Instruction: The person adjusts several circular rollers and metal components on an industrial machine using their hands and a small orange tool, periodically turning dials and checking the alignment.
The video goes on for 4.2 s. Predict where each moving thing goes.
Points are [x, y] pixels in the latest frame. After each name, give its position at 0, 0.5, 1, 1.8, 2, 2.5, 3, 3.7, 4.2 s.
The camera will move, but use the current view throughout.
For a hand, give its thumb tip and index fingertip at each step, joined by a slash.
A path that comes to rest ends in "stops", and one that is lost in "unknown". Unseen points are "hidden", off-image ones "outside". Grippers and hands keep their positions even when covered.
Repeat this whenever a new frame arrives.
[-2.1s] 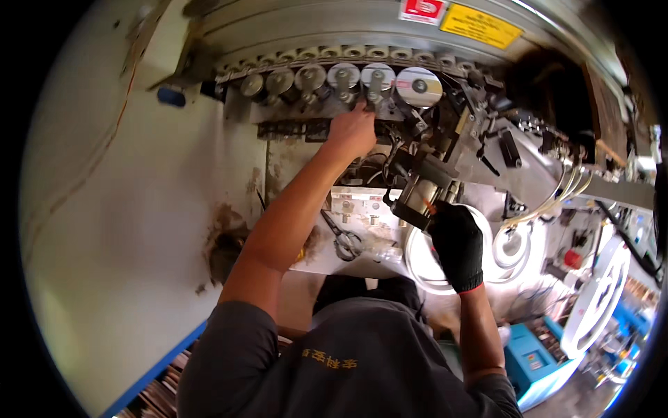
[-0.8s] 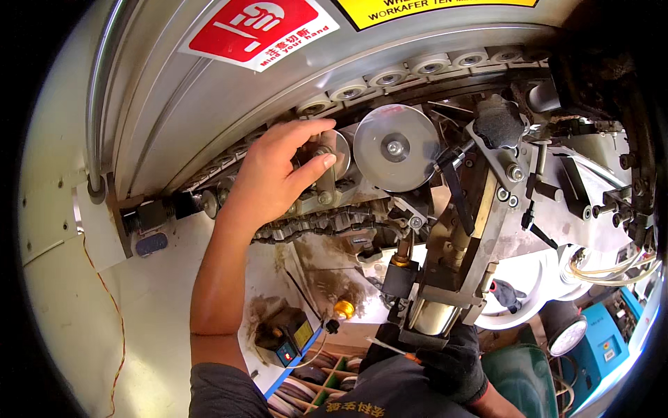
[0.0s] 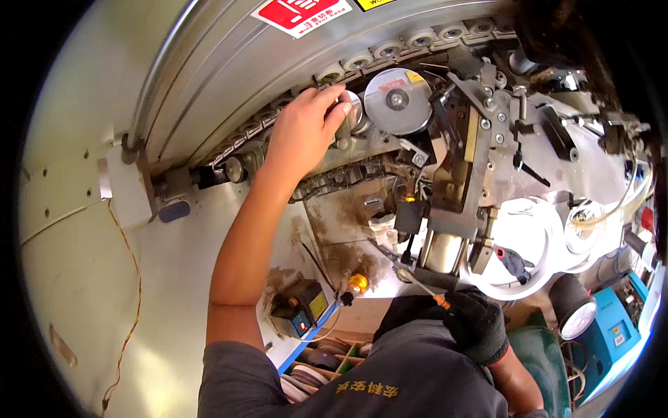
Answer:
orange-handled screwdriver: [436, 298] [448, 328] [476, 322] [437, 219] [380, 151] hidden hidden hidden [390, 155]
small steel pressure roller: [344, 110] [358, 100] [353, 91] [352, 89] [357, 94] [363, 98] [355, 103] stops
left hand: [343, 103]/[341, 85] [370, 111]/[362, 82] [360, 107]/[351, 82] [353, 90]/[351, 68] [357, 92]/[353, 67] [367, 99]/[361, 76] [358, 102]/[350, 79] [361, 101]/[354, 78] [353, 104]/[340, 81]
right hand: [453, 315]/[451, 295] [455, 346]/[460, 331] [474, 334]/[482, 321] [471, 242]/[477, 216] [396, 136]/[395, 125] [374, 103]/[382, 98] [362, 108]/[375, 102] [376, 114]/[381, 112] [399, 159]/[408, 154]

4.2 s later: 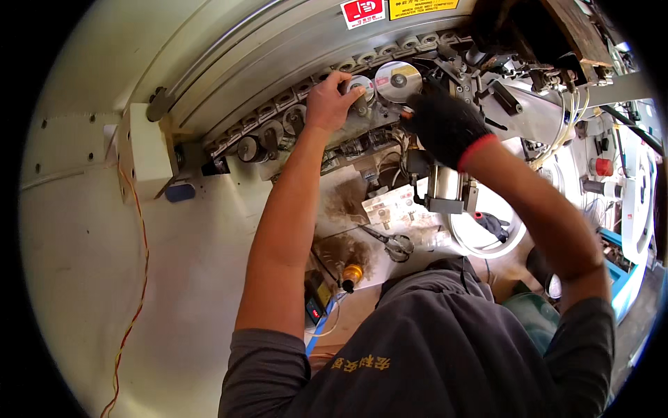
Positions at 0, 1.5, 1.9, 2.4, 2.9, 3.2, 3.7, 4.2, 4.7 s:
orange-handled screwdriver: [404, 113] [375, 117] [375, 118] [370, 119] [373, 122] [373, 120] [372, 123] [373, 123] [374, 115]
left hand: [361, 89]/[348, 74] [362, 84]/[354, 72] [360, 82]/[352, 71] [361, 81]/[352, 68] [362, 82]/[353, 70] [358, 83]/[350, 72] [361, 84]/[354, 72] [369, 80]/[365, 67] [364, 82]/[359, 68]
right hand: [412, 113]/[415, 112] [370, 127]/[370, 114] [373, 124]/[371, 117] [367, 124]/[368, 117] [370, 129]/[370, 118] [367, 129]/[365, 119] [369, 128]/[369, 114] [371, 131]/[369, 120] [371, 122]/[372, 108]

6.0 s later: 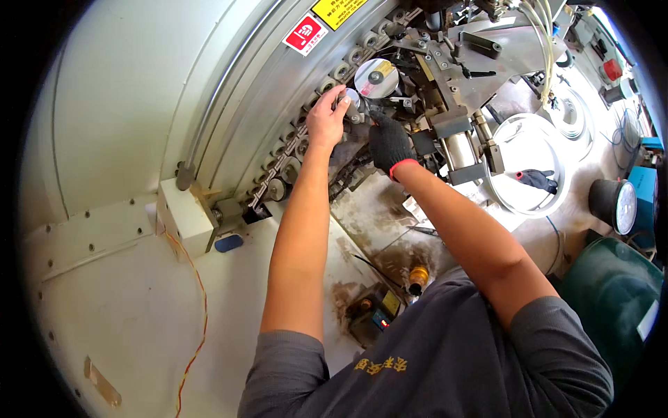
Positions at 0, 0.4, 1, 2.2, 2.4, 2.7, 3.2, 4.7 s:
left hand: [347, 96]/[341, 85] [346, 88]/[337, 83] [348, 86]/[341, 85] [351, 85]/[345, 82] [346, 89]/[341, 84] [353, 82]/[353, 76] [352, 85]/[353, 80] [347, 89]/[347, 83]

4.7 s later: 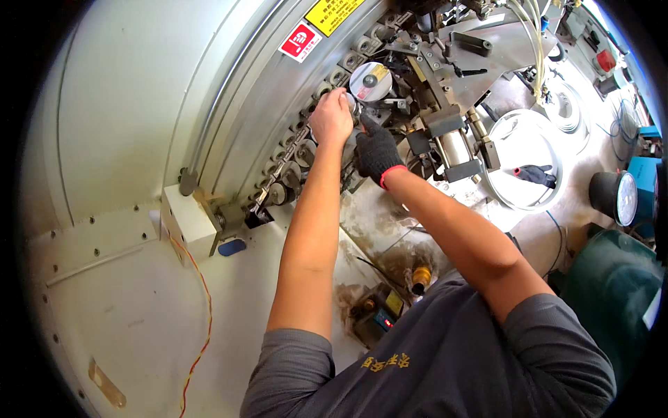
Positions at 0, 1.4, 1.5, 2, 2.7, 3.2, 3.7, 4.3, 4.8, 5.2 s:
orange-handled screwdriver: [362, 126] [508, 220] [522, 213] [547, 184] [541, 174] [548, 173] [535, 192] [398, 179] [359, 138] [357, 140]
left hand: [343, 93]/[343, 87] [379, 117]/[369, 111] [383, 114]/[374, 105] [377, 133]/[374, 127] [389, 135]/[386, 125] [386, 130]/[374, 121] [509, 189]/[498, 182] [338, 111]/[323, 105] [331, 116]/[323, 110] [329, 118]/[319, 114]
right hand: [359, 132]/[357, 116] [517, 229]/[508, 223] [529, 221]/[521, 215] [552, 191]/[544, 186] [549, 183]/[540, 178] [556, 182]/[546, 178] [551, 190]/[530, 187] [409, 194]/[397, 172] [360, 147]/[355, 143] [357, 149]/[356, 144]

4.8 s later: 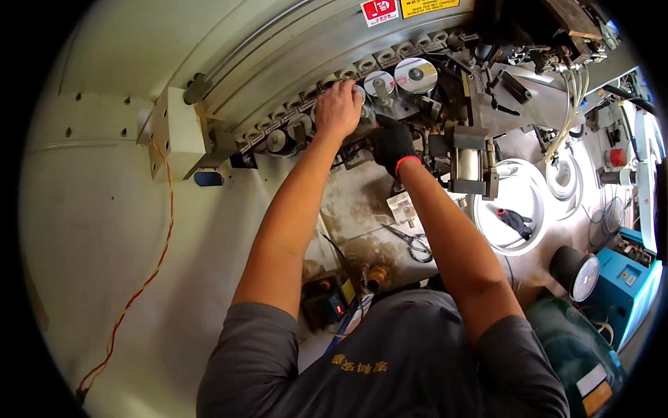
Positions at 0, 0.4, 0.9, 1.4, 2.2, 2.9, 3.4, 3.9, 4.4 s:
orange-handled screwdriver: [376, 122] [374, 122] [384, 149] [460, 249] [486, 270] [492, 275] [489, 274] stops
left hand: [360, 91]/[353, 82] [357, 91]/[348, 84] [365, 103]/[346, 94] [365, 105]/[345, 94] [361, 105]/[347, 90] [357, 107]/[339, 95] [362, 103]/[347, 93] [357, 101]/[344, 91] [354, 106]/[339, 97]
right hand: [374, 130]/[370, 125] [372, 130]/[370, 125] [387, 155]/[384, 141] [458, 261]/[458, 241] [485, 282]/[488, 264] [488, 284]/[491, 269] stops

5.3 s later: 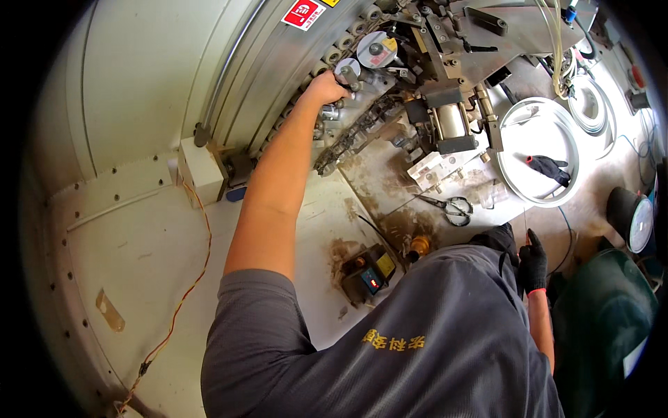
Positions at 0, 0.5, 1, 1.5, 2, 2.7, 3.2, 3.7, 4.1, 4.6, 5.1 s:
orange-handled screwdriver: [527, 237] [524, 237] [527, 231] [371, 104] hidden hidden hidden hidden hidden hidden hidden
small steel pressure roller: hidden hidden hidden [333, 87] [332, 92] [328, 100] [327, 101] [327, 101] [327, 100] [328, 98] hidden
left hand: [350, 94]/[341, 82] [348, 92]/[336, 83] [350, 93]/[337, 81] [348, 90]/[334, 85] [341, 88]/[332, 81] [339, 93]/[332, 85] [338, 92]/[331, 86] [338, 94]/[329, 89] [339, 93]/[330, 88] [336, 88]/[331, 88] [334, 88]/[330, 87]
right hand: [524, 248]/[529, 229] [521, 249]/[526, 229] [524, 246]/[528, 226] [385, 104]/[383, 99] [340, 84]/[340, 79] unknown

